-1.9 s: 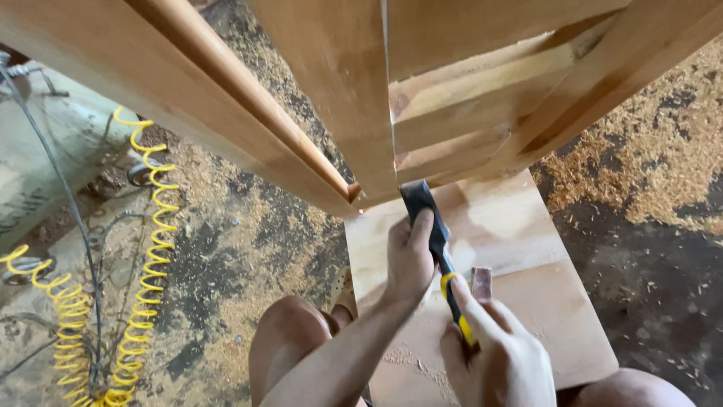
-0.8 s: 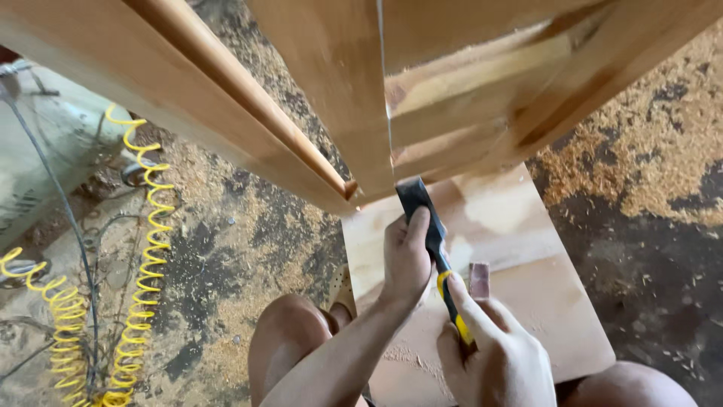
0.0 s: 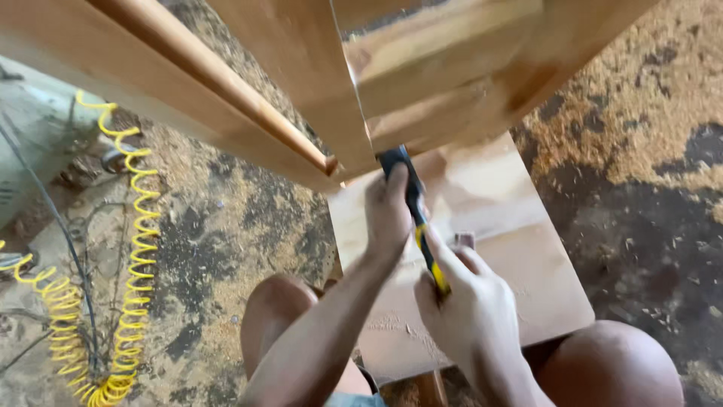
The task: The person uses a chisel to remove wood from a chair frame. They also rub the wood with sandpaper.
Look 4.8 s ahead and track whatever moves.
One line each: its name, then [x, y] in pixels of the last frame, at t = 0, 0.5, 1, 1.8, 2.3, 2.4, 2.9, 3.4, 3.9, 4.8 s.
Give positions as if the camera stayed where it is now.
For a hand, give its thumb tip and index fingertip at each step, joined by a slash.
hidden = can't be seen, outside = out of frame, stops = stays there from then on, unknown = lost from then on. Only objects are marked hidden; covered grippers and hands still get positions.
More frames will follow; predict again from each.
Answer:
chisel with yellow and black handle: [416, 215] [545, 250] [527, 257] [518, 254] stops
folded reddish-brown sandpaper: [464, 245] [464, 245] [477, 290] [415, 187] [423, 219] [430, 210] [414, 188] [394, 165] [402, 180] [418, 174]
left hand: [404, 179]/[419, 205] [461, 277]/[472, 250] [470, 298]/[486, 259] [413, 210]/[403, 197] [411, 216]/[414, 194] [402, 217]/[387, 195] [393, 212]/[353, 179] [379, 192]/[336, 156] [371, 185]/[347, 144] [367, 180]/[344, 142]
right hand: [426, 280]/[425, 230] [548, 297]/[564, 264] [496, 296]/[496, 282] [449, 196]/[448, 177] [433, 223]/[435, 208] [440, 230]/[446, 206] [419, 200]/[424, 165] [397, 163]/[397, 159] [408, 169]/[409, 152] [438, 198]/[438, 169]

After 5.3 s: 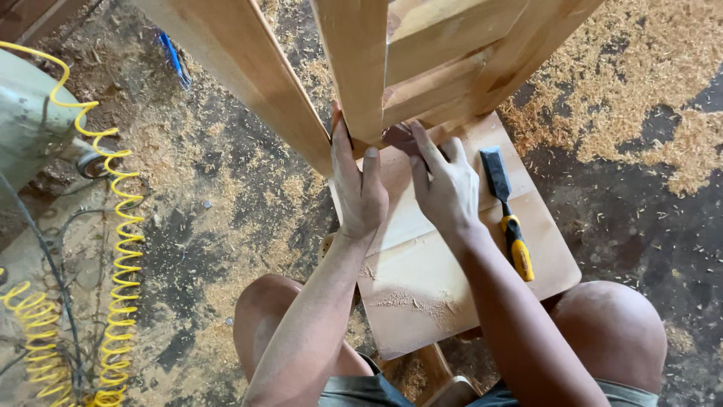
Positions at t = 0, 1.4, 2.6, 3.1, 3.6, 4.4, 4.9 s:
folded reddish-brown sandpaper: [402, 140] [399, 138] [394, 135] [399, 146] [417, 122] [404, 142] [395, 131]
right hand: [419, 164]/[420, 127] [390, 161]/[390, 135] [392, 160]/[393, 140] [398, 162]/[390, 133] [414, 157]/[405, 121] [397, 157]/[398, 119] [393, 165]/[392, 139]

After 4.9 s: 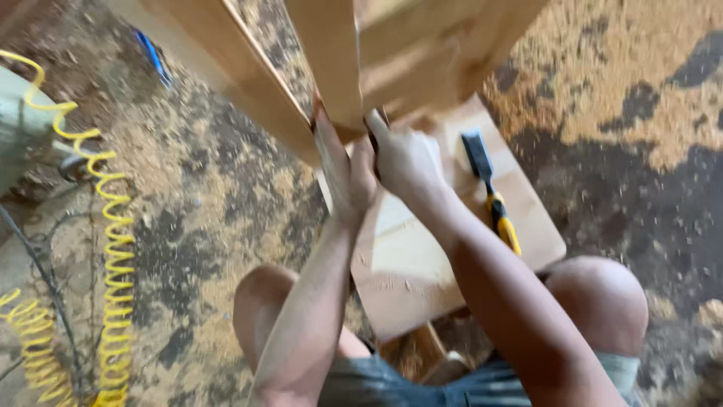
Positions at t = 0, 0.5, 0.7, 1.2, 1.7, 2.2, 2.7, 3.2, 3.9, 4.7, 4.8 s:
folded reddish-brown sandpaper: [381, 119] [384, 137] [381, 123] [380, 127] [394, 115] [395, 111] [384, 127] [382, 118] [412, 115] [387, 129] [394, 122]
right hand: [380, 152]/[378, 127] [387, 163]/[375, 124] [381, 154]/[376, 128] [376, 147]/[371, 118] [402, 141]/[387, 108] [393, 137]/[387, 100] [379, 147]/[372, 118] [380, 142]/[372, 118] [425, 137]/[407, 101] [404, 145]/[394, 111] [405, 142]/[395, 116]

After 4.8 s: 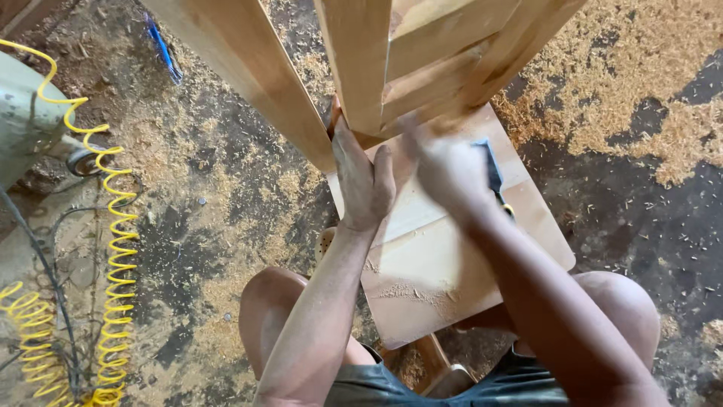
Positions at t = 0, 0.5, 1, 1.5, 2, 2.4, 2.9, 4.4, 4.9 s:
chisel with yellow and black handle: [499, 198] [499, 198] [499, 198] [499, 198] [499, 198] [499, 198] [499, 198] [459, 201] [452, 193]
folded reddish-brown sandpaper: [410, 125] [402, 140] [397, 134] [399, 125] [440, 112] [402, 140] [444, 132] [419, 209] [419, 209]
left hand: [384, 149]/[341, 108] [379, 143]/[341, 106] [384, 147]/[343, 108] [384, 147]/[343, 107] [382, 150]/[344, 108] [386, 150]/[348, 113] [382, 152]/[347, 111] [407, 173]/[360, 92] [429, 179]/[355, 86]
right hand: [420, 146]/[411, 119] [401, 155]/[394, 122] [393, 154]/[390, 132] [388, 146]/[387, 126] [456, 140]/[441, 93] [420, 150]/[412, 116] [445, 171]/[436, 131] [479, 268]/[478, 205] [474, 266]/[471, 199]

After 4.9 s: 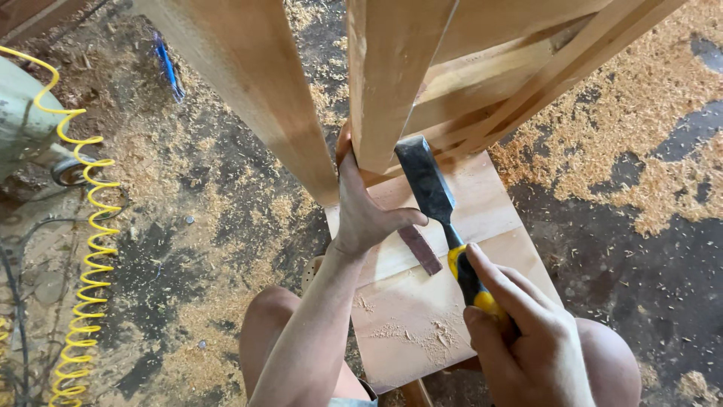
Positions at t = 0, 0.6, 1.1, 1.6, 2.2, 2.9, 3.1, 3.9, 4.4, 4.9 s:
chisel with yellow and black handle: [453, 237] [453, 239] [444, 239] [437, 235] [438, 234] [448, 228] [446, 242] [487, 272] [502, 233] [505, 215]
left hand: [429, 221]/[361, 127] [408, 215]/[341, 143] [407, 222]/[338, 138] [408, 224]/[336, 143] [408, 216]/[336, 141] [417, 213]/[341, 144] [418, 227]/[341, 141] [407, 198]/[343, 140] [371, 167]/[344, 155] [369, 168]/[341, 153]
right hand: [474, 312]/[472, 245] [469, 312]/[458, 254] [457, 326]/[441, 260] [453, 310]/[444, 257] [447, 306]/[432, 249] [460, 298]/[445, 245] [469, 323]/[446, 264] [494, 333]/[508, 288] [524, 300]/[527, 252] [537, 289]/[534, 242]

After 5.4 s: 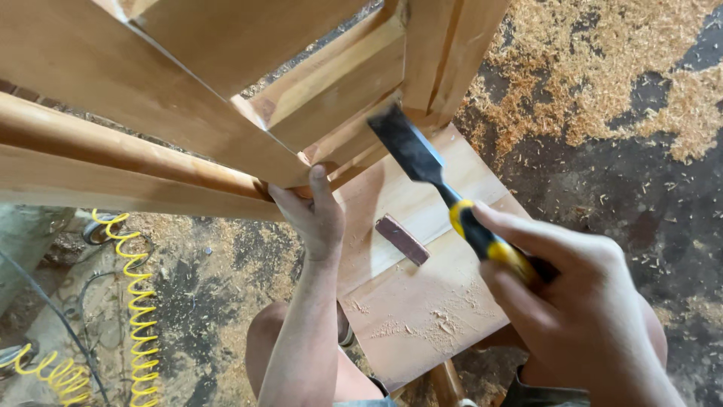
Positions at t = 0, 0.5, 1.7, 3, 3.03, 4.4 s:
chisel with yellow and black handle: [448, 197] [452, 198] [451, 198] [435, 180] [432, 182] [478, 245]
left hand: [318, 170]/[291, 162] [319, 169]/[291, 161] [322, 168]/[291, 158] [319, 155]/[299, 146] stops
right hand: [487, 261]/[479, 204] [489, 263]/[483, 208] [493, 273]/[488, 214] [456, 258]/[468, 192] [454, 260]/[462, 194] [488, 298]/[504, 256]

